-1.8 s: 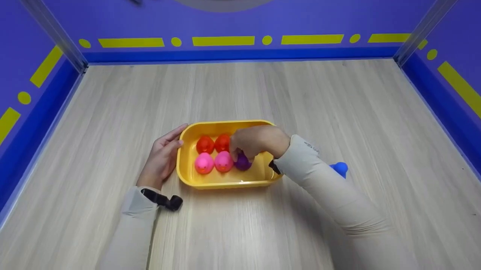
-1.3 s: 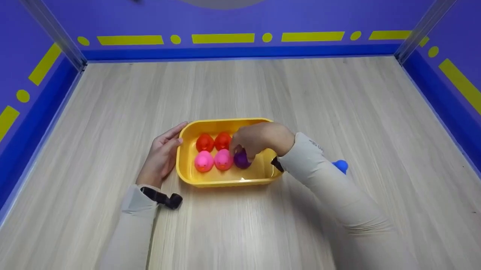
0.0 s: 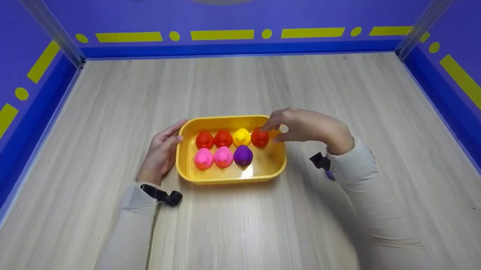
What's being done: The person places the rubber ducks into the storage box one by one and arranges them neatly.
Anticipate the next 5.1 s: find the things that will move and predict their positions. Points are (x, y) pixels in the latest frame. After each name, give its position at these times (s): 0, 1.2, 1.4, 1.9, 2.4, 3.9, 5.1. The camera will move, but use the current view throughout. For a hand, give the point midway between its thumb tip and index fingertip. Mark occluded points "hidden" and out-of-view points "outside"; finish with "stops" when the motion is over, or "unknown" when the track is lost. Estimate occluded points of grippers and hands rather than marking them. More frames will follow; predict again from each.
blue rubber duck: (330, 174) (330, 174) (330, 174) (336, 167) (335, 167) (328, 157) (312, 142)
right hand: (272, 141) (325, 151) (330, 154) (336, 160) (334, 162) (329, 161) (316, 150)

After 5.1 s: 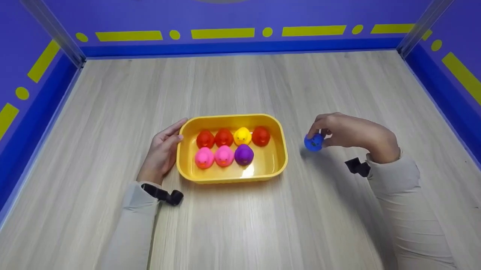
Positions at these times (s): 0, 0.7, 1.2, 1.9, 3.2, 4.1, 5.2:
blue rubber duck: (314, 142) (295, 131) (279, 136) (267, 146) (263, 155) stops
right hand: (317, 149) (300, 140) (285, 145) (272, 152) (268, 158) stops

